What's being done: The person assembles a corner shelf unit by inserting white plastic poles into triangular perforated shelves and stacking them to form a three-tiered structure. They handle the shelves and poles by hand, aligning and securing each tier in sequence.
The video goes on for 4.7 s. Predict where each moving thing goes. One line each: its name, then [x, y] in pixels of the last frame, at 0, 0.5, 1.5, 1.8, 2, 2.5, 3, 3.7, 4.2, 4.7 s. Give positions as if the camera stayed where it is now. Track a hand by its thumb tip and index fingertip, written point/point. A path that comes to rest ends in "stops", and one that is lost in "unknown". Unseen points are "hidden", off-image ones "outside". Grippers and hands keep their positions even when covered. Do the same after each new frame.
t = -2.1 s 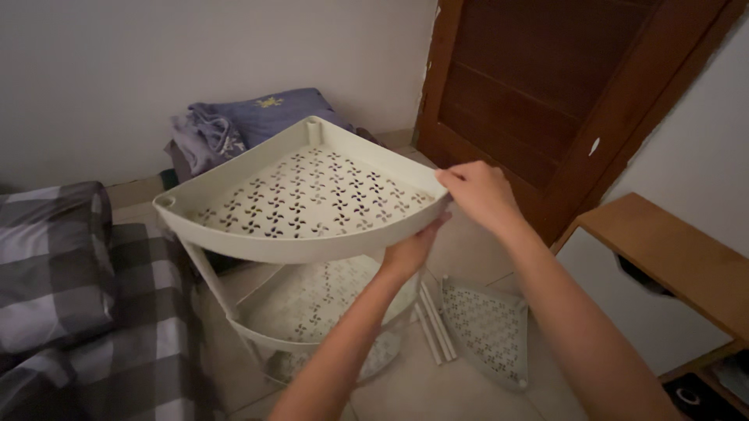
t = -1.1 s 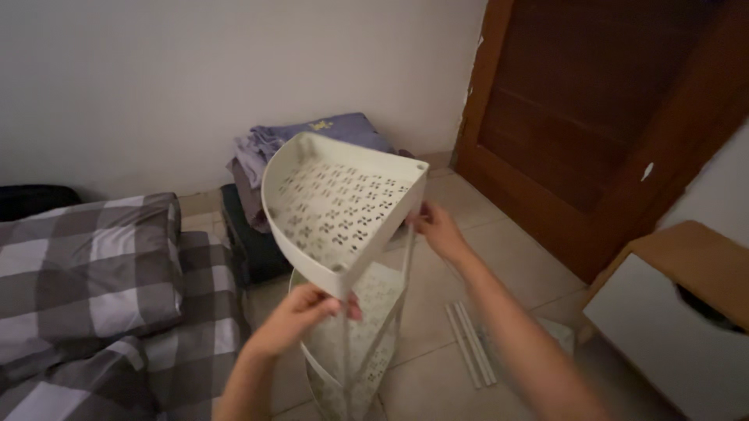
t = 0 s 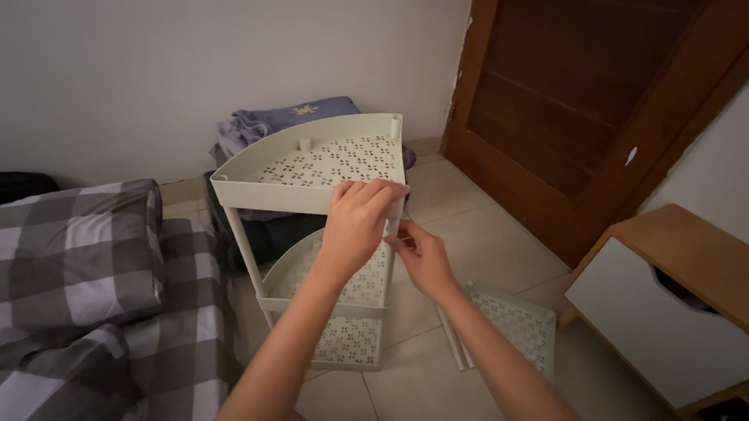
white plastic pole: [449, 336] [449, 336] [454, 320] [479, 198] [497, 95] [419, 74] [404, 77] [394, 111] [186, 96] [186, 96]
white plastic pole: [462, 341] [462, 341] [462, 341] [462, 341] [462, 341] [462, 341] [462, 341] [462, 341] [462, 341] [454, 324]
left hand: [381, 213]/[402, 192] [432, 249]/[441, 225] [447, 358]/[445, 343] [476, 301]/[477, 280] [433, 249]/[436, 219] [367, 217]/[371, 195] [369, 214]/[372, 193] [370, 211]/[368, 196] [353, 238]/[347, 228] [375, 262]/[339, 231]
right hand: [388, 238]/[391, 229] [420, 252]/[414, 238] [463, 352]/[468, 330] [468, 247]/[468, 237] [454, 171]/[454, 155] [404, 172]/[404, 145] [402, 181]/[403, 154] [410, 186]/[414, 165] [455, 322]/[456, 317] [462, 354]/[463, 348]

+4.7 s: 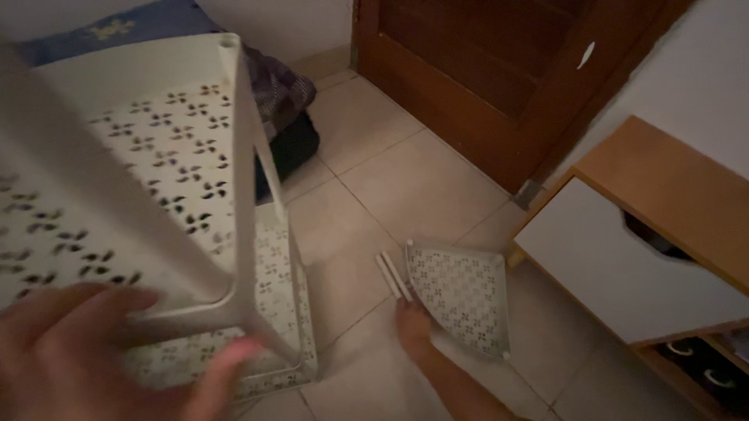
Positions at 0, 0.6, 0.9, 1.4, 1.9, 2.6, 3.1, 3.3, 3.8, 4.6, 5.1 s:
white tiered corner shelf unit: [152, 257] [57, 331] [100, 359] outside [98, 333] [170, 286] [201, 289] [201, 297] [196, 297] [209, 297] [215, 291]
white plastic pole: [393, 285] [424, 114] outside outside outside outside stops
white plastic pole: [400, 281] [400, 281] [400, 281] [400, 281] [400, 281] [400, 281] [401, 278] [395, 275] [444, 220] outside [245, 79]
left hand: [232, 327]/[135, 292] [176, 368]/[62, 363] outside outside [280, 238]/[258, 201] outside [267, 102]/[267, 94] [257, 108]/[258, 99] outside outside outside
right hand: [406, 313]/[406, 306] [398, 155]/[391, 148] [383, 27]/outside [309, 108]/[330, 39] [284, 132]/[309, 70] [387, 294]/[394, 272] [412, 315]/[412, 302] [409, 305]/[405, 295] [417, 281]/[428, 256] outside [249, 253]/[265, 172]

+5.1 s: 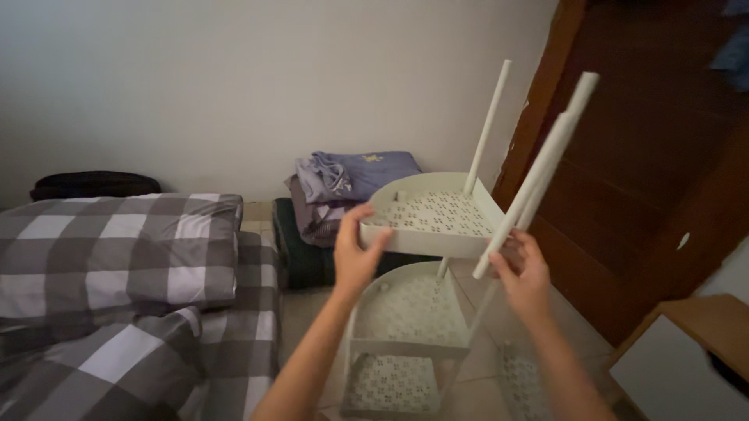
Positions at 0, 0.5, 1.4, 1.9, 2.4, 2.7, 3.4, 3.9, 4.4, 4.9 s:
white tiered corner shelf unit: [421, 292] [435, 291] [440, 296] [441, 295] [436, 294] stops
white plastic pole: [522, 195] [450, 150] [414, 147] [413, 146] [409, 148] [428, 159] stops
triangular perforated shelf tray: [523, 384] [523, 384] [523, 384] [523, 384] [523, 384] [523, 384] [554, 416] [567, 390] [633, 287] outside
left hand: [386, 230]/[372, 212] [421, 254]/[394, 221] [421, 255]/[393, 223] [420, 256]/[394, 223] [412, 254]/[383, 220] [496, 285]/[486, 258] outside/[501, 397] [548, 388]/[525, 356] [638, 305]/[611, 256] outside
right hand: [491, 251]/[504, 226] [418, 210]/[430, 184] [398, 215]/[402, 191] [393, 219]/[403, 197] [397, 232]/[412, 209] [505, 320]/[511, 302] outside outside [651, 373]/[654, 368] outside

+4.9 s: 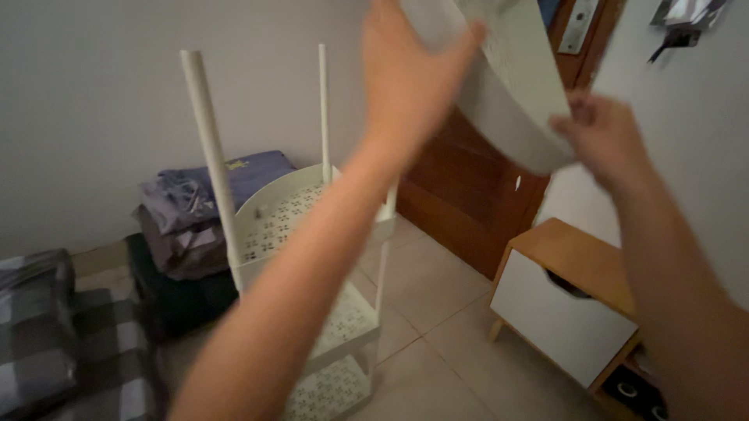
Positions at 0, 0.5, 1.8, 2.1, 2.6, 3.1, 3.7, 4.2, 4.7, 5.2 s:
white tiered corner shelf unit: [322, 298] [322, 298] [322, 298] [322, 298] [327, 291] [324, 290] [322, 285] [324, 291] [349, 287] [371, 295]
white plastic pole: [213, 158] [213, 158] [229, 160] [229, 159] [225, 163] [222, 163] [229, 165] [234, 166] [354, 188] [484, 178]
triangular perforated shelf tray: [503, 76] [414, 0] [292, 14] [295, 12] [291, 26] [296, 25] [289, 27] [289, 30] [267, 21] [382, 34]
left hand: [477, 24]/outside outside [226, 80]/[261, 96] [225, 80]/[261, 98] [218, 80]/[253, 96] [210, 80]/[248, 97] [215, 86]/[249, 100] [223, 90]/[257, 101] [366, 146]/[365, 108] [261, 128]/[241, 110]
right hand: [554, 121]/[558, 101] outside outside/[401, 4] outside/[411, 0] [330, 1]/[408, 26] [333, 2]/[417, 30] outside/[403, 30] outside/[417, 27] [349, 92]/[395, 14] [509, 95]/[555, 24]

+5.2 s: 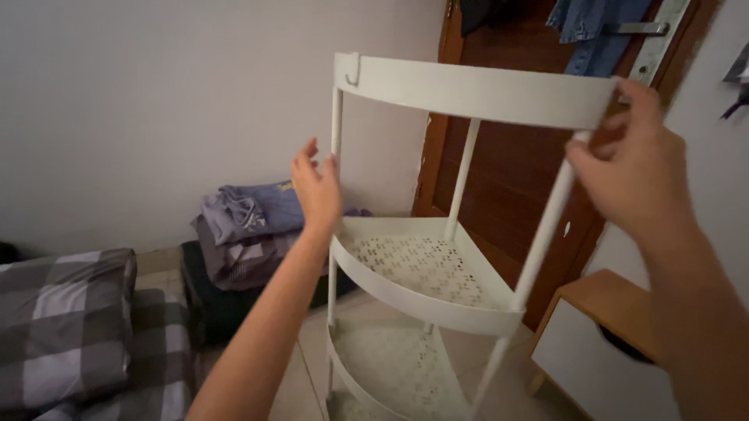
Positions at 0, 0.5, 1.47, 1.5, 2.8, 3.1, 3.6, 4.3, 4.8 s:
white tiered corner shelf unit: [410, 327] [416, 320] [426, 319] [427, 319] [424, 317] [426, 319] [407, 304] [401, 301] [395, 295]
white plastic pole: [336, 146] [322, 160] [341, 161] [344, 160] [348, 171] [366, 155] [342, 149] [351, 145] [351, 145]
white plastic pole: [548, 222] [568, 212] [566, 202] [568, 200] [566, 203] [572, 192] [533, 187] [521, 187] [513, 195]
triangular perforated shelf tray: [468, 91] [456, 91] [462, 93] [464, 93] [463, 101] [436, 92] stops
left hand: [330, 159]/[314, 142] [334, 100]/[340, 89] [333, 78]/[342, 62] [333, 79]/[342, 63] [337, 110]/[324, 74] [349, 220]/[342, 220] [329, 220]/[327, 223] [349, 215]/[319, 196] [498, 259]/[486, 234]
right hand: [574, 146]/[623, 85] [609, 144]/[649, 93] [599, 137]/[637, 78] [599, 138]/[634, 78] [599, 150]/[639, 94] [535, 248]/[546, 239] [503, 249]/[503, 245] [491, 241]/[494, 242] [469, 261]/[475, 264]

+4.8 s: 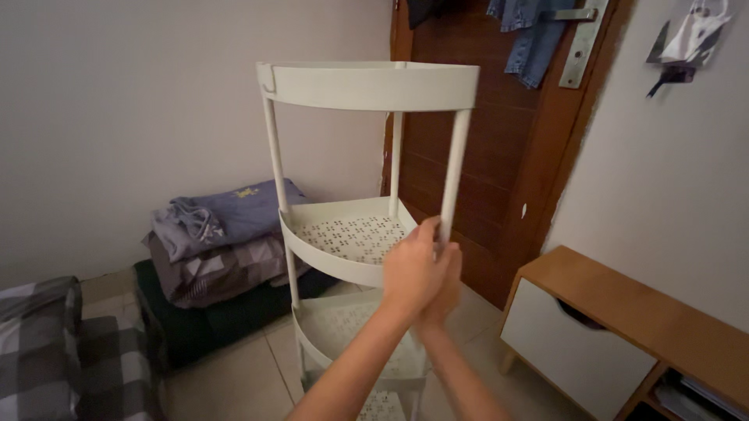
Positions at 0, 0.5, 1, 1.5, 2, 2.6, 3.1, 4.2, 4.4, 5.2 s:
white tiered corner shelf unit: [357, 292] [338, 290] [335, 284] [338, 277] [333, 279] [351, 299] [348, 305] [356, 293] [355, 292] [337, 291]
white plastic pole: [396, 158] [396, 158] [396, 158] [396, 158] [396, 158] [396, 158] [396, 158] [396, 158] [396, 158] [278, 137]
white plastic pole: [276, 156] [276, 156] [276, 156] [276, 156] [276, 156] [276, 156] [197, 164] [299, 175] [308, 178] [381, 201]
white plastic pole: [453, 181] [406, 179] [398, 166] [390, 152] [388, 145] [425, 180] stops
triangular perforated shelf tray: [369, 85] [369, 85] [369, 85] [325, 66] [332, 66] [356, 84] [344, 86] [358, 81] [357, 67] [348, 81]
left hand: [451, 245]/[437, 221] [409, 240]/[396, 220] [415, 159]/[401, 142] [412, 99]/[412, 101] [412, 130]/[401, 129] [251, 148]/[217, 143] [231, 132]/[236, 143] [302, 113]/[308, 125] [311, 113]/[313, 107] [273, 144]/[244, 136]
right hand: [425, 250]/[432, 253] [389, 272]/[403, 255] [403, 129]/[432, 69] [396, 95]/[393, 44] [403, 92]/[399, 48] [480, 104]/[483, 63] [370, 128]/[352, 55] [332, 114]/[315, 67] [340, 88]/[328, 38] [427, 111]/[432, 55]

